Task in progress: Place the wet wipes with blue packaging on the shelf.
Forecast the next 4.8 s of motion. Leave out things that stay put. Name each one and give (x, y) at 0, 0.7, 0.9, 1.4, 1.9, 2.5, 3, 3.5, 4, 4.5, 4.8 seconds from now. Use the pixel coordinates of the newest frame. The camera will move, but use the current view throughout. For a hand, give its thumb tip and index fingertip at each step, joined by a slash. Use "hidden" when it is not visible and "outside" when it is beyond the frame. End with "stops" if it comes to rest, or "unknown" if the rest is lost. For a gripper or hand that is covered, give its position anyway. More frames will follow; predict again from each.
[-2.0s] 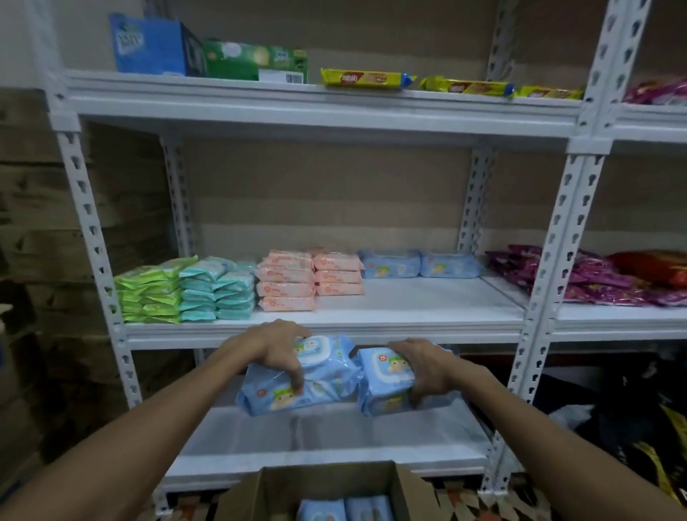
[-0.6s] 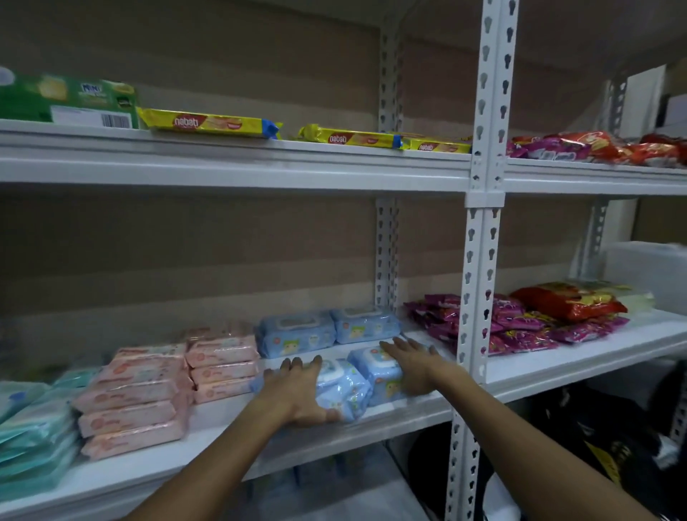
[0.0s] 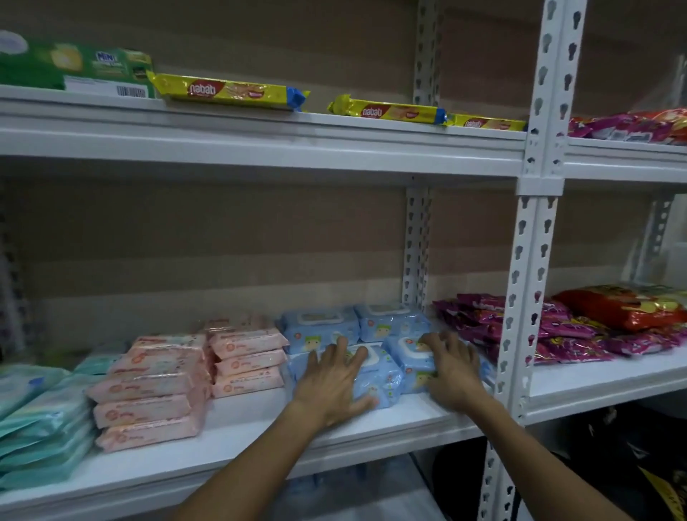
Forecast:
blue wet wipes pack: (346, 376) (351, 372) (348, 370) (343, 362) (329, 355) stops
blue wet wipes pack: (435, 363) (440, 362) (436, 358) (431, 354) (412, 346) (404, 343) (405, 343) (411, 338) stops
left hand: (374, 398)/(362, 352) (376, 389)/(368, 350) (374, 384)/(366, 348) (365, 380)/(356, 345) (347, 361)/(335, 328) (343, 381)/(334, 351) (341, 384)/(335, 352) (339, 393)/(330, 361) outside/(292, 501) outside outside
right hand: (426, 381)/(422, 342) (441, 383)/(431, 348) (436, 380)/(428, 346) (430, 373)/(422, 341) (409, 361)/(401, 334) (418, 334)/(434, 333) (411, 334)/(424, 328) (385, 366)/(409, 339) (338, 481)/(359, 435) outside outside

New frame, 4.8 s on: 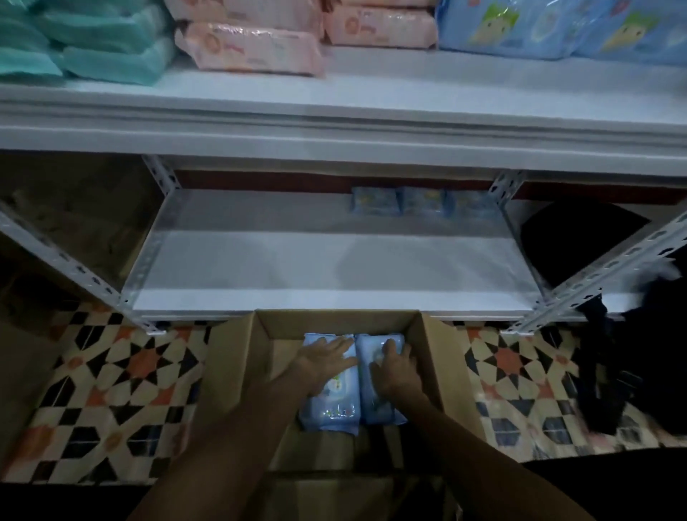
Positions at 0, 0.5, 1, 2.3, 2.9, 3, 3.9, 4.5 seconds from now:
blue wet wipes pack: (330, 384) (321, 385) (304, 369) (296, 340) (268, 264) (277, 222) (525, 43) (560, 44)
blue wet wipes pack: (383, 379) (380, 380) (365, 403) (388, 372) (505, 278) (542, 247) (684, 85) outside
left hand: (316, 384)/(356, 352) (310, 403)/(331, 352) (318, 399)/(296, 347) (295, 372)/(300, 293) (289, 310)/(297, 200) (304, 274)/(309, 133) (556, 62)/outside (579, 73)/outside
right hand: (372, 362)/(388, 348) (363, 368)/(380, 347) (352, 419)/(344, 379) (396, 405)/(373, 330) (508, 335)/(467, 212) (541, 311)/(495, 179) outside outside

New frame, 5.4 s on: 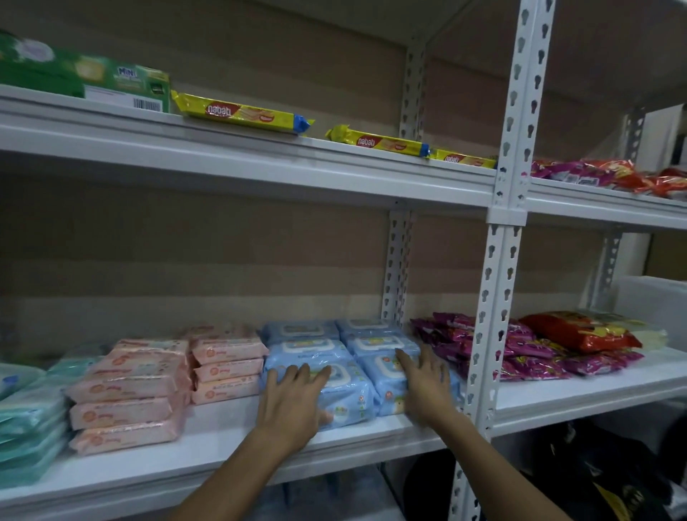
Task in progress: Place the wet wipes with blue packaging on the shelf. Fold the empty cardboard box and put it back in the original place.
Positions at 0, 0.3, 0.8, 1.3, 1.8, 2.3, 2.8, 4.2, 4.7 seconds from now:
left hand: (332, 423)/(326, 374) (330, 405)/(326, 360) (330, 407)/(325, 361) (321, 423)/(314, 378) outside outside outside outside outside
right hand: (398, 393)/(400, 350) (417, 413)/(406, 364) (404, 391)/(400, 358) (393, 385)/(404, 353) (293, 516)/(303, 461) outside outside outside outside

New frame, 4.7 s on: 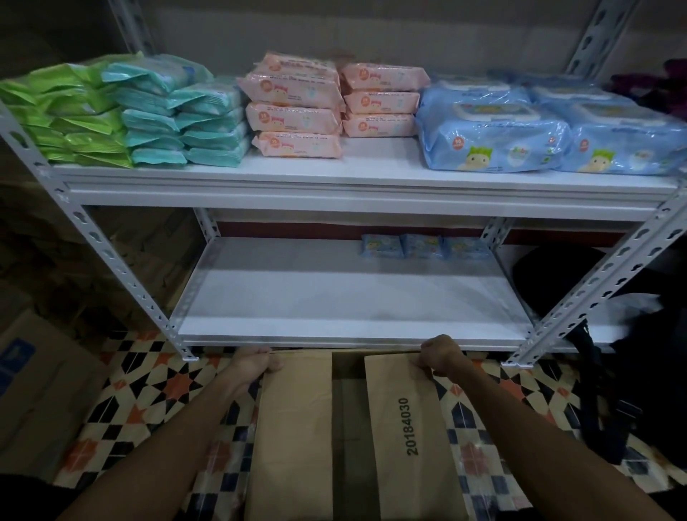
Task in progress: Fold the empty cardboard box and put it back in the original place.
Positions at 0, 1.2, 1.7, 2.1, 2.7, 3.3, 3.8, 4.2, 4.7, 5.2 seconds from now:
brown Dairy Milk cardboard box: (353, 435) (357, 419) (357, 410) (352, 429) (353, 453) (354, 444) (348, 452) (345, 432) (347, 406) (349, 446)
left hand: (282, 371)/(280, 364) (285, 354)/(285, 340) (261, 324)/(290, 334) (281, 376)/(291, 360) (264, 464)/(286, 381) (269, 484)/(290, 401) (299, 428)/(283, 375) (308, 390)/(290, 376) (285, 352)/(281, 392) (286, 340)/(286, 387)
right hand: (420, 362)/(421, 355) (428, 349)/(427, 340) (436, 343)/(418, 347) (415, 383)/(410, 353) (426, 397)/(400, 367) (410, 388)/(405, 355) (419, 352)/(407, 367) (399, 369)/(406, 369) (418, 358)/(414, 394) (426, 348)/(425, 386)

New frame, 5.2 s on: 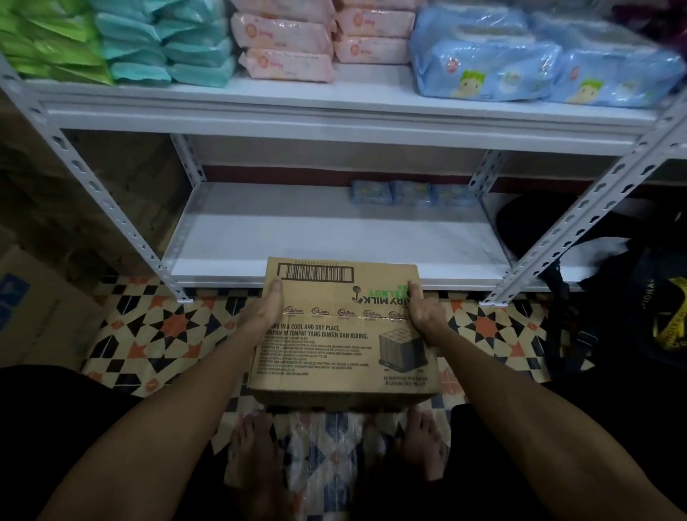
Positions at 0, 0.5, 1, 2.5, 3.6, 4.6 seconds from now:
brown Dairy Milk cardboard box: (343, 331) (354, 312) (358, 292) hidden hidden hidden
left hand: (280, 274)/(280, 317) (271, 250)/(269, 290) (255, 218)/(256, 259) unknown
right hand: (412, 281)/(409, 316) (435, 248)/(442, 276) (456, 216)/(455, 248) unknown

